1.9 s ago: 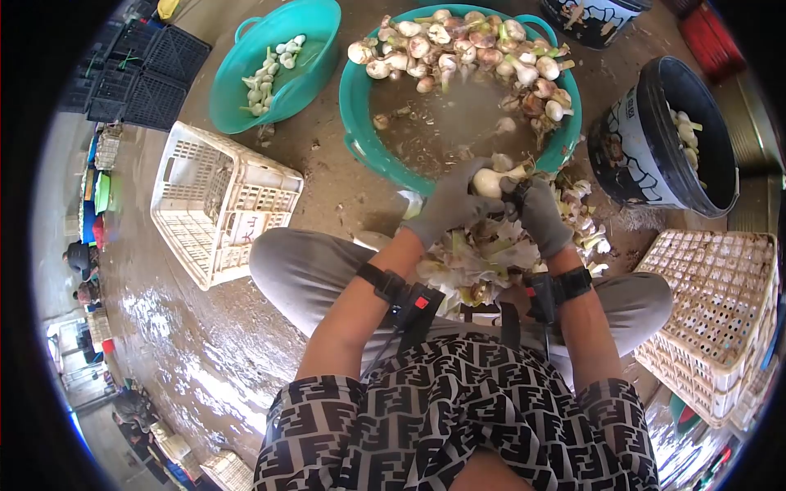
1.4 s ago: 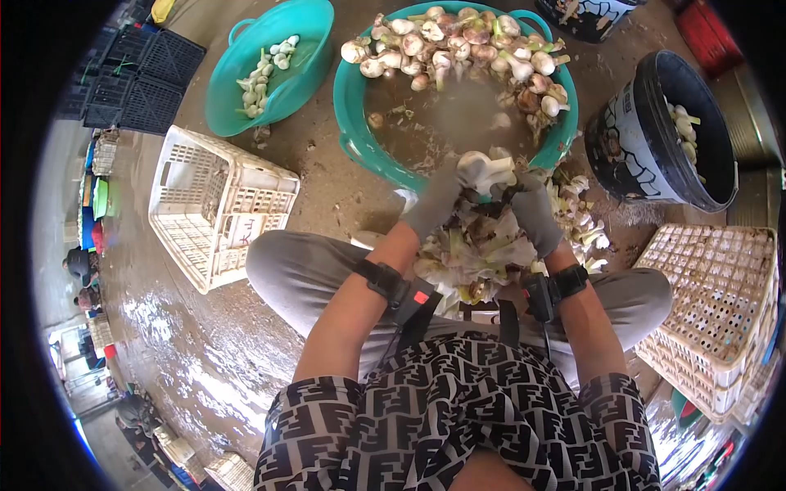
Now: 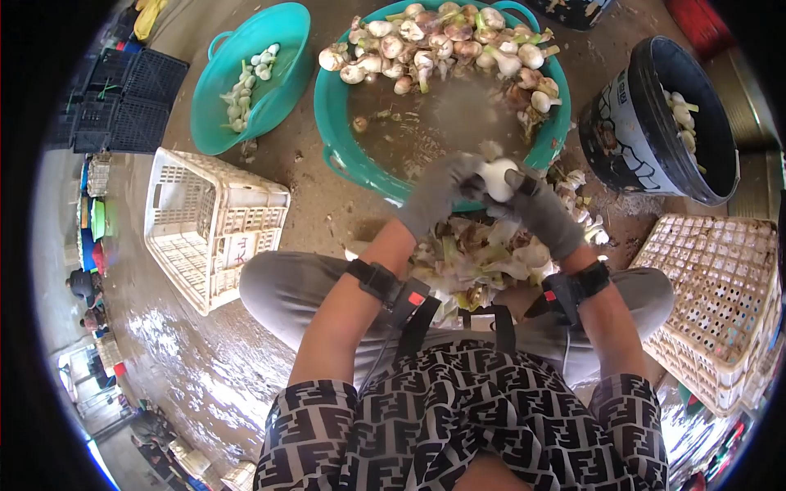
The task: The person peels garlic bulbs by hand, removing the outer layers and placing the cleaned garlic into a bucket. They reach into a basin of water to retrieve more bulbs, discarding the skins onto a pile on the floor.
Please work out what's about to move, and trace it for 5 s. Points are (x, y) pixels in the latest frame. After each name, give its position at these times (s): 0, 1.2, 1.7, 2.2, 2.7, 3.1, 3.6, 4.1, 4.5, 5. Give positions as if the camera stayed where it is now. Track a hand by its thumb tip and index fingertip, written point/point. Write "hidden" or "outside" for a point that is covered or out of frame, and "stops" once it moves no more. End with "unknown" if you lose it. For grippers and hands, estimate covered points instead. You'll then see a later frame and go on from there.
garlic bulb: hidden (490, 188) (476, 183) (481, 182) (419, 145) (492, 174) hidden hidden hidden hidden
garlic bulb: hidden hidden hidden hidden hidden hidden hidden (476, 136) (489, 187) (479, 190)
left hand: (472, 158)/(480, 159) (497, 194)/(484, 153) (466, 166)/(479, 175) (472, 163)/(463, 160) (394, 148)/(419, 137) (477, 182)/(478, 161) (538, 89)/(549, 67) (477, 151)/(472, 128) (494, 211)/(483, 163) (461, 169)/(483, 180)
right hand: (519, 187)/(532, 155) (501, 181)/(504, 181) (501, 193)/(497, 188) (511, 202)/(510, 197) (545, 207)/(552, 187) (495, 189)/(496, 163) (628, 142)/(610, 127) (536, 165)/(532, 164) (504, 183)/(499, 186) (494, 194)/(494, 186)

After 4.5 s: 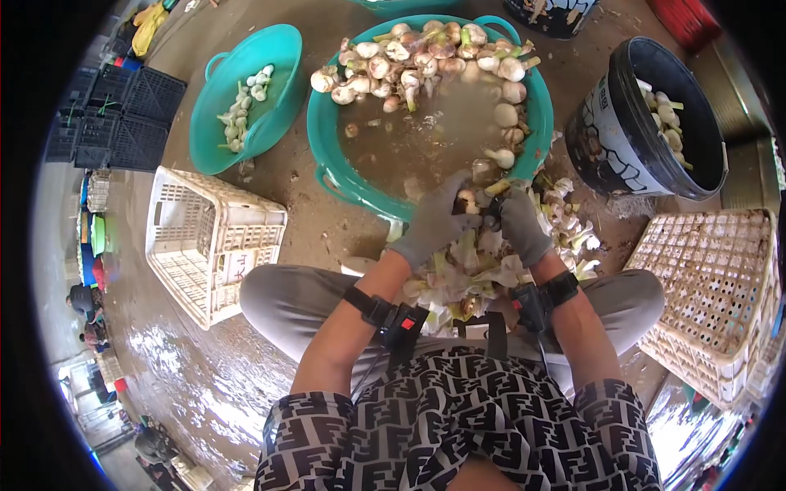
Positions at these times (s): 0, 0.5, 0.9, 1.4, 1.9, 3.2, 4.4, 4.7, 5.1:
garlic bulb: hidden hidden hidden hidden hidden (484, 201) (463, 190) (461, 199) (471, 206)
left hand: (477, 222)/(466, 176) (444, 183)/(466, 193) (442, 186)/(465, 200) (442, 173)/(464, 178) (448, 171)/(463, 172) (499, 223)/(487, 179) (479, 199)/(477, 186) (446, 181)/(474, 186) (459, 188)/(452, 190)
right hand: (486, 194)/(481, 198) (477, 206)/(477, 198) (496, 218)/(492, 208) (498, 215)/(495, 209) (478, 208)/(479, 181) (510, 202)/(506, 204) (499, 206)/(494, 199) (495, 218)/(489, 208) (502, 222)/(498, 207)

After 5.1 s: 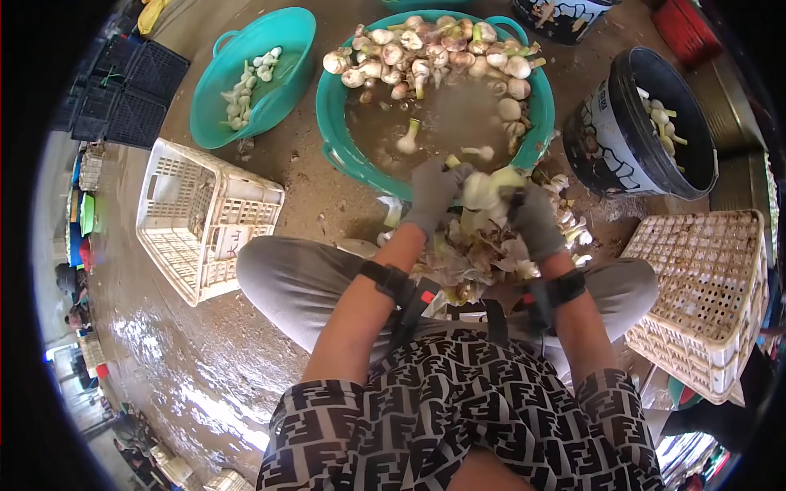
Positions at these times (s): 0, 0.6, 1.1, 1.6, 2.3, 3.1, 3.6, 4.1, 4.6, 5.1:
garlic bulb: (475, 188) (474, 176) (489, 190) (465, 180) (518, 159) (680, 158) stops
garlic bulb: (408, 142) (408, 142) (408, 142) (408, 142) (408, 142) (475, 167) (470, 173) (475, 174) (467, 181) (434, 152)
left hand: (469, 165)/(460, 169) (464, 170)/(462, 162) (474, 181)/(475, 172) (433, 157)/(445, 162) (455, 155)/(449, 143) (484, 181)/(474, 146) (470, 168)/(472, 159) (459, 157)/(470, 171) (457, 157)/(454, 161) (410, 145)/(424, 150)
right hand: (507, 201)/(504, 187) (517, 187)/(518, 166) (521, 189)/(526, 183) (492, 181)/(487, 169) (528, 147)/(515, 141) (490, 159)/(486, 165) (490, 181)/(484, 180) (486, 191)/(486, 178) (489, 193)/(490, 180) (523, 213)/(521, 199)

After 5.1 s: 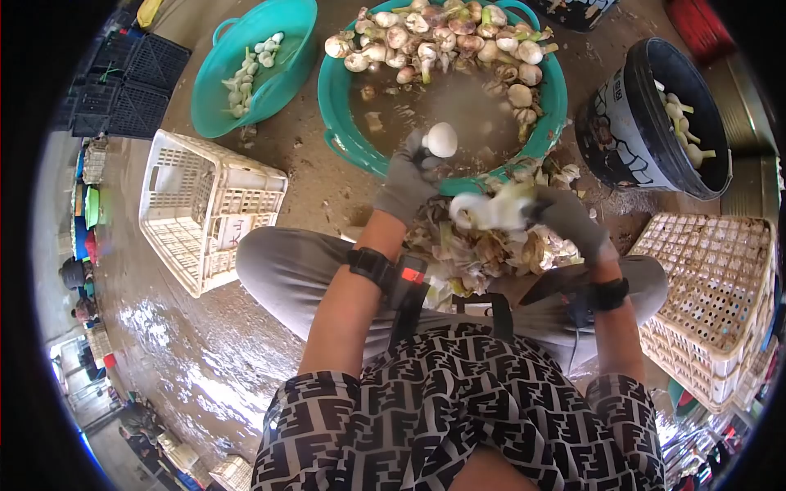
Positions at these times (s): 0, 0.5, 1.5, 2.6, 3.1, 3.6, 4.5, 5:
garlic bulb: (441, 140) (530, 162) (508, 198) hidden hidden (522, 206) hidden hidden
garlic bulb: hidden hidden (499, 161) (511, 178) (513, 174) (527, 174) (496, 188) (493, 199)
left hand: (415, 133)/(430, 139) (473, 124)/(470, 117) (478, 160)/(476, 154) (496, 177)/(493, 183) (496, 167)/(489, 173) (508, 174)/(512, 160) (477, 179)/(483, 188) (491, 197)/(496, 192)
right hand: (533, 208)/(531, 193) (528, 158)/(519, 151) (503, 169)/(503, 147) (522, 191)/(529, 172) (517, 186)/(523, 174) (541, 188)/(526, 176) (507, 208)/(507, 193) (504, 228)/(505, 200)

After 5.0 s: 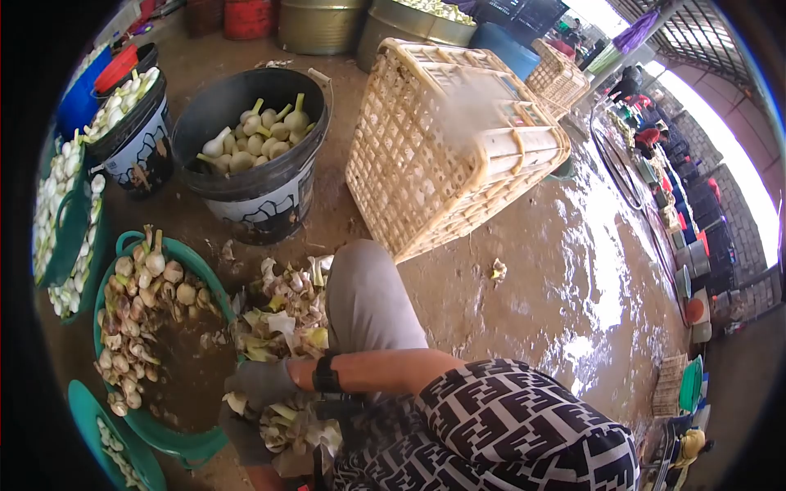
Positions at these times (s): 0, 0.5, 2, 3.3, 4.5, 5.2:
garlic bulb: hidden (259, 379) (243, 351) hidden hidden hidden
garlic bulb: (236, 401) (216, 377) (218, 380) hidden hidden hidden
pinkish garlic bulb: hidden hidden hidden hidden (197, 411) (217, 420)
left hand: (237, 397)/(237, 387) (215, 396)/(218, 385) (223, 412)/(228, 407) (116, 330)/(99, 316) (213, 416)/(179, 402) (187, 421)/(201, 406)
right hand: (254, 410)/(236, 396) (246, 379)/(238, 381) (223, 354)/(213, 351) (137, 275)/(125, 252) (187, 403)/(194, 401) (227, 403)/(223, 398)

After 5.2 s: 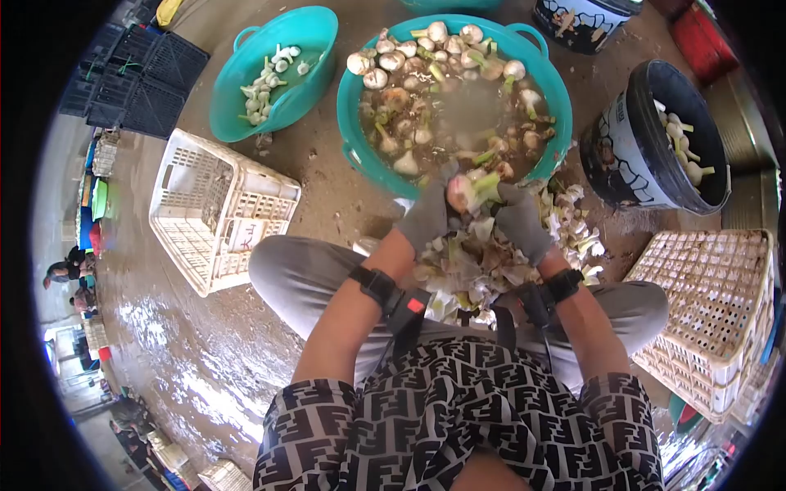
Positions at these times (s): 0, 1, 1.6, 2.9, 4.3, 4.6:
pinkish garlic bulb: (463, 193) (462, 177) (476, 200) (493, 191) hidden hidden
left hand: (451, 158)/(476, 172) (444, 159)/(445, 169) (478, 195)/(473, 191) (468, 186)/(471, 184) (493, 223)/(491, 178) (492, 219)/(491, 177)
right hand: (486, 201)/(487, 195) (517, 206)/(512, 195) (500, 200)/(500, 192) (499, 208)/(497, 177) (498, 189)/(498, 199) (500, 198)/(498, 204)

